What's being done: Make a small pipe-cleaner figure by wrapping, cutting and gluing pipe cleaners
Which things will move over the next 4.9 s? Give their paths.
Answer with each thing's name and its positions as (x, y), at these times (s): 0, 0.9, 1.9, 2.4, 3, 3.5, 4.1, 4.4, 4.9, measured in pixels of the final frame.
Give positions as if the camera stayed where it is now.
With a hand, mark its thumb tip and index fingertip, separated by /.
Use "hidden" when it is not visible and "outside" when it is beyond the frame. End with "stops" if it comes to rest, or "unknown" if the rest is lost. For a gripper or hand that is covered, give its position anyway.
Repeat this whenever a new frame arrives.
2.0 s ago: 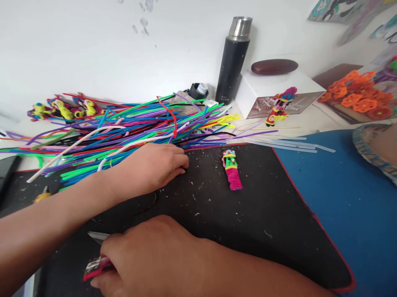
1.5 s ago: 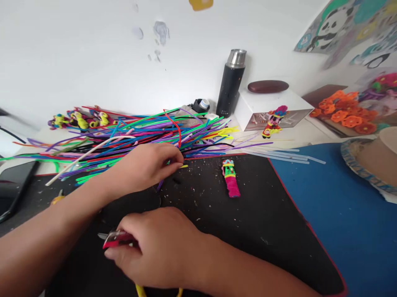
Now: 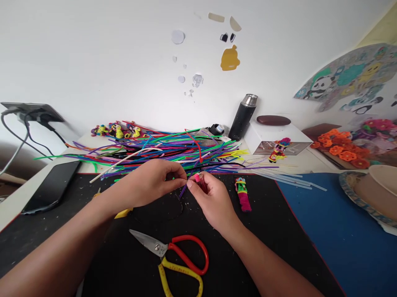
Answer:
red lighter: (199, 179) hidden (205, 190) (209, 190) (206, 186) (208, 181) (209, 178) (206, 181) (211, 177)
short black pipe-cleaner piece: hidden hidden (184, 175) (185, 175) (190, 179) (191, 181) (192, 184) (191, 184) (191, 178)
left hand: (186, 180)/(182, 186) (178, 152)/(202, 160) (165, 144)/(193, 141) (167, 143)/(195, 141) (176, 144)/(202, 147) (179, 146)/(201, 149) (177, 145)/(198, 147) (178, 145)/(198, 148) (172, 147)/(198, 147)

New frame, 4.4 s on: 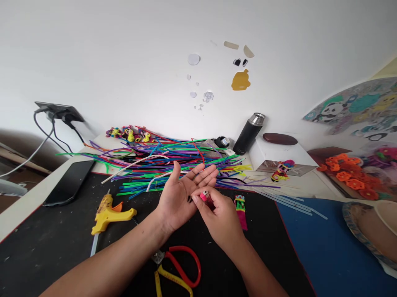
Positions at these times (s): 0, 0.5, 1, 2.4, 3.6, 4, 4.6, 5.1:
red lighter: (206, 198) (211, 195) (208, 196) (211, 193) (222, 189) (225, 187) (224, 187) (221, 189)
short black pipe-cleaner piece: (192, 199) (193, 193) (193, 194) (194, 195) (205, 185) stops
left hand: (183, 159)/(202, 165) (178, 160)/(202, 164) (181, 160)/(203, 165) (183, 164)/(199, 170) (211, 187)/(200, 192) (210, 185)/(201, 189) (215, 188)/(206, 193) (213, 184)/(203, 189)
right hand: (195, 196)/(192, 197) (199, 193)/(195, 193) (197, 195)/(194, 192) (198, 192)/(197, 197) (208, 183)/(207, 191) (212, 182)/(208, 188) (211, 183)/(209, 188) (210, 185)/(208, 186)

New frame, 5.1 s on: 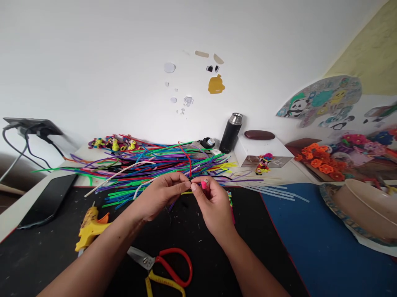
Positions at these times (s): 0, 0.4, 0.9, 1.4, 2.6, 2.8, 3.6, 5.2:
red lighter: (205, 186) (205, 187) (208, 184) (208, 184) (195, 189) stops
left hand: (194, 182)/(188, 189) (193, 180)/(187, 193) (189, 185)/(188, 183) (190, 187)/(188, 191) (191, 177)/(180, 184) (191, 178)/(179, 184) (190, 178)/(180, 185) (194, 181)/(183, 188)
right hand: (193, 184)/(192, 185) (192, 184)/(192, 187) (195, 180)/(195, 186) (195, 180)/(195, 187) (186, 187)/(189, 200) (183, 190)/(185, 203) (185, 188)/(189, 209) (184, 187)/(194, 205)

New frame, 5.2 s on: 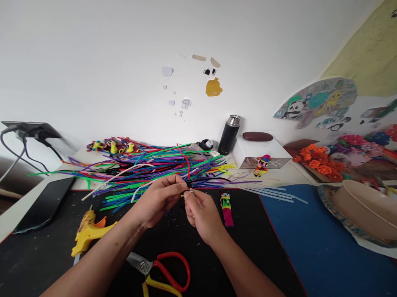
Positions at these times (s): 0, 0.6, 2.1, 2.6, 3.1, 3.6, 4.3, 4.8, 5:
red lighter: (191, 194) (203, 184) (193, 196) (189, 199) (189, 200) (186, 203) stops
short black pipe-cleaner piece: (189, 186) (188, 185) (182, 192) (177, 196) (172, 198) (170, 198) stops
short black pipe-cleaner piece: hidden hidden (171, 197) (177, 202) (180, 204) (178, 203) (181, 201) (179, 205) (179, 205)
left hand: (191, 183)/(180, 191) (190, 182)/(180, 189) (162, 166)/(182, 164) (164, 168)/(186, 166) (158, 167)/(182, 164) (157, 166)/(180, 164) (161, 168)/(180, 168) (165, 167)/(182, 169) (165, 166)/(181, 168)
right hand: (181, 190)/(192, 208) (195, 180)/(193, 190) (182, 194)/(186, 202) (179, 197)/(181, 204) (179, 198)/(176, 201) (178, 202)/(176, 203) (180, 200)/(180, 202) (178, 200)/(177, 203) (178, 201)/(176, 203)

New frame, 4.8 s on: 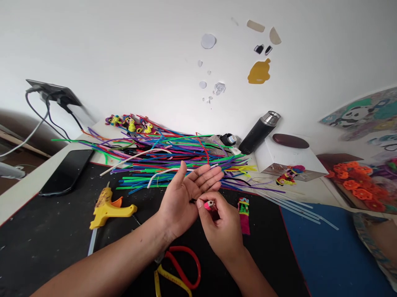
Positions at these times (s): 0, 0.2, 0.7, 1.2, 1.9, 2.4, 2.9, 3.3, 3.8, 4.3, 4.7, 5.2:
red lighter: (210, 206) (210, 207) (216, 206) (210, 207) (222, 202) (225, 189) (218, 200) (204, 218) (200, 222) stops
short black pipe-cleaner piece: (191, 201) (191, 200) (190, 199) (190, 200) (181, 186) (175, 178) (173, 177) (173, 177) (172, 178) (158, 170) stops
left hand: (188, 161)/(208, 167) (189, 160)/(207, 166) (183, 158)/(205, 164) (186, 158)/(207, 166) (168, 149)/(193, 152) (175, 149)/(177, 155) (166, 146)/(169, 154) (168, 148)/(166, 153) (168, 148)/(164, 153) (153, 141)/(148, 143) stops
right hand: (200, 201)/(199, 204) (200, 202)/(197, 203) (204, 199)/(201, 200) (200, 201)/(197, 204) (208, 196)/(204, 199) (218, 185)/(209, 188) (213, 201)/(217, 208) (197, 222)/(203, 222) (205, 212)/(204, 209) (228, 204)/(227, 209) (200, 209)/(201, 206) (203, 207)/(200, 207)

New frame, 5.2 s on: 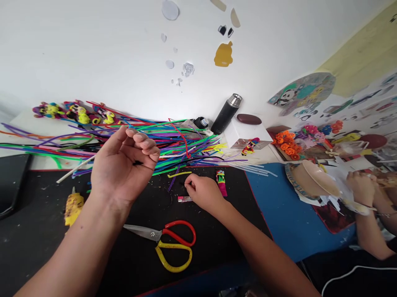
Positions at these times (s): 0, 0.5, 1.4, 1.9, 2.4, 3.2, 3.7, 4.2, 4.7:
red lighter: (185, 199) (185, 199) (185, 199) (185, 199) (185, 199) (187, 199) (188, 193) (180, 196) (183, 183)
short black pipe-cleaner piece: (137, 163) (152, 169) hidden hidden (189, 186) (189, 186) hidden hidden hidden
short black pipe-cleaner piece: (183, 184) (196, 188) (195, 208) (194, 210) (189, 207) (168, 193) (178, 194) (185, 191) (181, 160)
left hand: (127, 129)/(127, 134) (144, 136)/(147, 141) (185, 149)/(189, 166) (203, 162)/(201, 171) (185, 214)/(186, 211) (168, 195)/(165, 199) (180, 193)/(176, 197) (187, 190)/(180, 194) (184, 159)/(176, 164)
right hand: (189, 186)/(186, 186) (194, 185)/(196, 188) (198, 210)/(198, 214) (197, 212)/(196, 215) (192, 211)/(192, 214) (188, 201)/(188, 197) (184, 201)/(191, 204) (174, 205)/(177, 201) (179, 176)/(176, 185)

